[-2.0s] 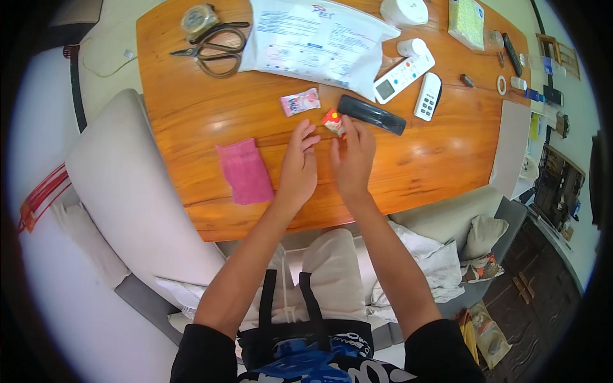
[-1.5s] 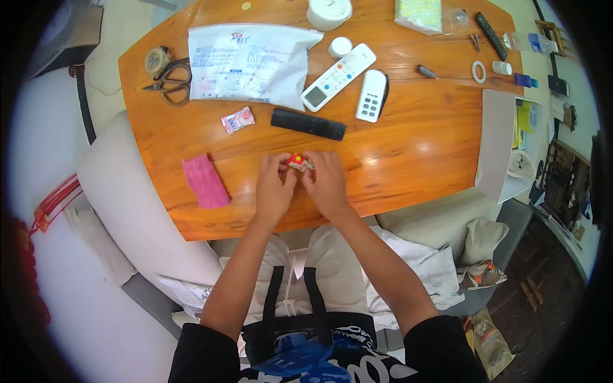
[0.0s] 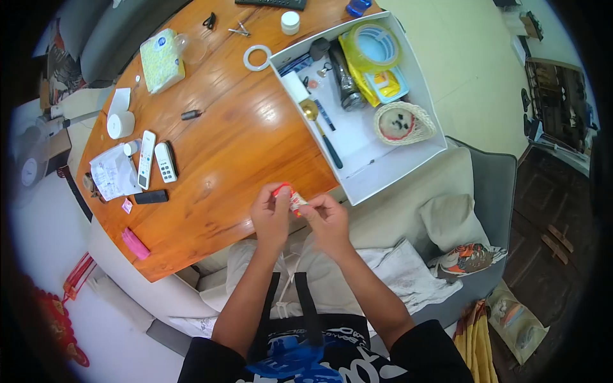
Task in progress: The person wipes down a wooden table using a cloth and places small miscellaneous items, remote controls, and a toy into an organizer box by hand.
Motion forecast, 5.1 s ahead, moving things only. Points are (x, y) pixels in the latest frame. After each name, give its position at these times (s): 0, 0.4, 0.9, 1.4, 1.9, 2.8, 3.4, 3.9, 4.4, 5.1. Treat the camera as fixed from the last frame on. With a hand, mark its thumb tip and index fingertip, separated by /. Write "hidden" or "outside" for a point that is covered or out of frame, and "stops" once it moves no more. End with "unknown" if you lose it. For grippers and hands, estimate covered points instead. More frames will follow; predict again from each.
red candy packet: (292, 198) (334, 131) (314, 92) (325, 82) stops
pink and white candy packet: (127, 205) (127, 205) (127, 205) (127, 205) (127, 205) (127, 205) (127, 205) (137, 216) (175, 216) (322, 142)
left hand: (286, 189)/(287, 185) (322, 122)/(321, 109) (303, 123)/(298, 94) (282, 162)/(265, 134) (226, 212)/(203, 190) (158, 234)/(143, 224) (132, 226)/(120, 216) (136, 220)/(135, 212) (169, 214)/(170, 208) (291, 143)/(292, 127)
right hand: (300, 206)/(304, 209) (344, 141)/(345, 139) (322, 99)/(323, 99) (326, 146)/(327, 127) (224, 213)/(221, 186) (155, 233)/(147, 216) (130, 220)/(122, 205) (133, 217)/(132, 210) (179, 216)/(177, 205) (336, 151)/(339, 142)

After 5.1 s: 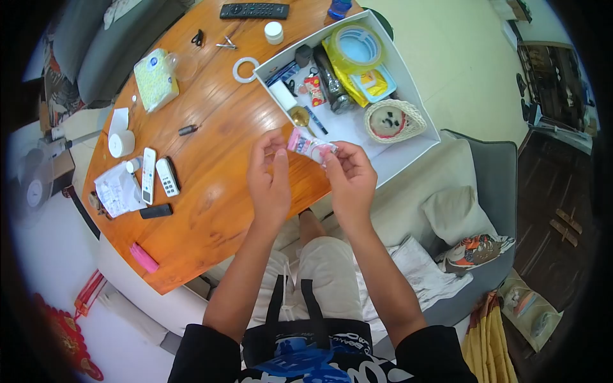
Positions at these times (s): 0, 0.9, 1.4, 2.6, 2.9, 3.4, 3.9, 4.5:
pink and white candy packet: (310, 146) (293, 94) hidden hidden hidden hidden hidden hidden
pink folded cloth: (144, 258) (144, 258) (144, 258) (153, 243) (153, 241) (127, 238) (124, 234) (115, 233)
left hand: (281, 149)/(281, 134) (246, 169)/(241, 155) (177, 223)/(164, 209) (139, 258)/(129, 253) (142, 257)/(130, 253) (141, 264)/(132, 256) stops
right hand: (325, 154)/(328, 145) (296, 164)/(299, 144) (177, 216)/(175, 194) (154, 260)/(140, 244) (156, 255)/(141, 241) (129, 249)/(116, 239) (125, 243)/(113, 234) (118, 242)/(108, 237)

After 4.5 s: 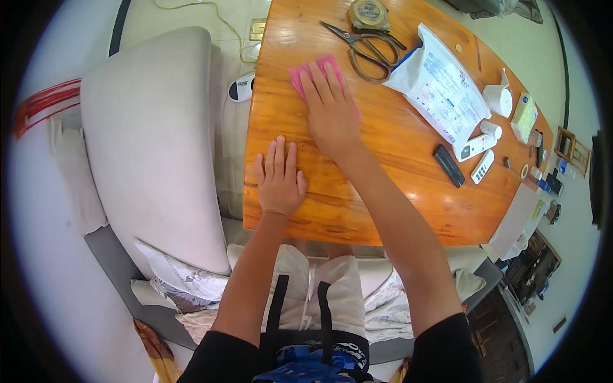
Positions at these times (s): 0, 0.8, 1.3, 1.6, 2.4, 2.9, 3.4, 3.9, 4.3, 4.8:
pink folded cloth: (323, 88) (324, 154) (340, 139) (381, 121) (413, 197) (436, 208) (443, 212) (417, 176) (425, 177) (459, 219)
left hand: (297, 171)/(290, 144) (297, 171)/(290, 143) (298, 172)/(290, 144) (297, 173)/(289, 146) (297, 171)/(294, 143) (364, 202)/(371, 179) unknown
right hand: (313, 105)/(305, 74) (311, 167)/(309, 136) (328, 155)/(328, 126) (360, 132)/(379, 102) (399, 205)/(422, 183) (416, 207)/(437, 190) (425, 213)/(442, 195) (402, 183)/(414, 158) (406, 179)/(420, 156) (446, 216)/(464, 207)

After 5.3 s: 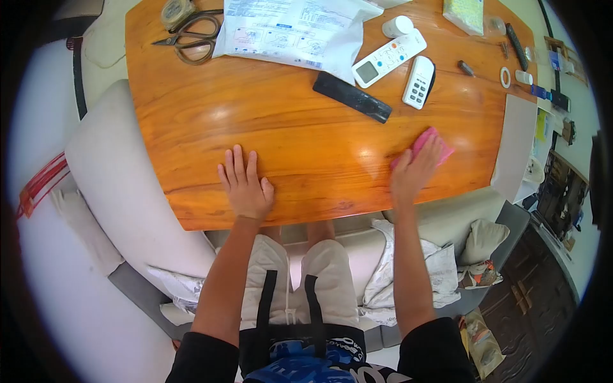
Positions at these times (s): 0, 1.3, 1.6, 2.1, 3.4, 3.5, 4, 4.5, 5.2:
pink folded cloth: (425, 153) (368, 169) (363, 165) (405, 169) (480, 165) (457, 173) (457, 155) (443, 162) (456, 139)
left hand: (262, 178)/(251, 151) (263, 176)/(252, 151) (265, 176)/(259, 149) (352, 165)/(353, 135) stops
right hand: (405, 151)/(431, 134) (383, 182)/(400, 159) (346, 179)/(364, 151) (387, 176)/(411, 154) (470, 167)/(488, 158) (441, 173)/(463, 163) (443, 157)/(465, 142) (463, 172)/(473, 156) (439, 139)/(456, 119)

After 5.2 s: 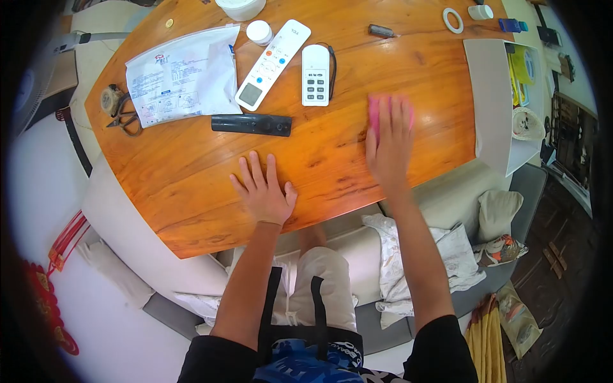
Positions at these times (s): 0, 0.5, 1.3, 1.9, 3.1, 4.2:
pink folded cloth: (391, 123) (395, 88) (342, 165) (349, 177) (335, 164) (233, 179)
left hand: (285, 184)/(269, 156) (285, 185)/(269, 156) (286, 184)/(269, 155) (285, 184)/(268, 156) (285, 183)/(269, 155) (191, 204)/(177, 184)
right hand: (372, 128)/(385, 98) (381, 95)/(388, 66) (328, 188)/(330, 157) (351, 181)/(357, 151) (327, 175)/(322, 150) (231, 188)/(216, 165)

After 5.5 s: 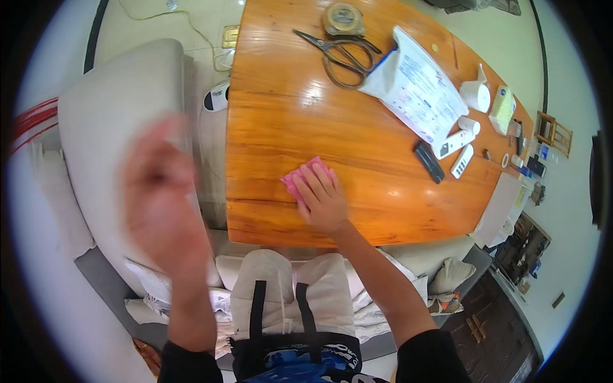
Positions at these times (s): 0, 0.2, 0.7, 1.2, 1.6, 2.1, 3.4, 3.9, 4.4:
pink folded cloth: (309, 181) (311, 181) (314, 181) (315, 184) (327, 195) (318, 162) (257, 73) (283, 96) (313, 167)
left hand: (176, 189)/(178, 141) outside (460, 382)/(533, 342) (266, 145)/(244, 69) (263, 176)/(254, 145) stops
right hand: (303, 197)/(296, 174) (302, 199)/(298, 175) (305, 198)/(303, 174) (308, 202)/(309, 177) (339, 191)/(341, 170) (297, 179)/(303, 149) (242, 95)/(234, 60) (272, 120)/(263, 87) (303, 193)/(300, 166)

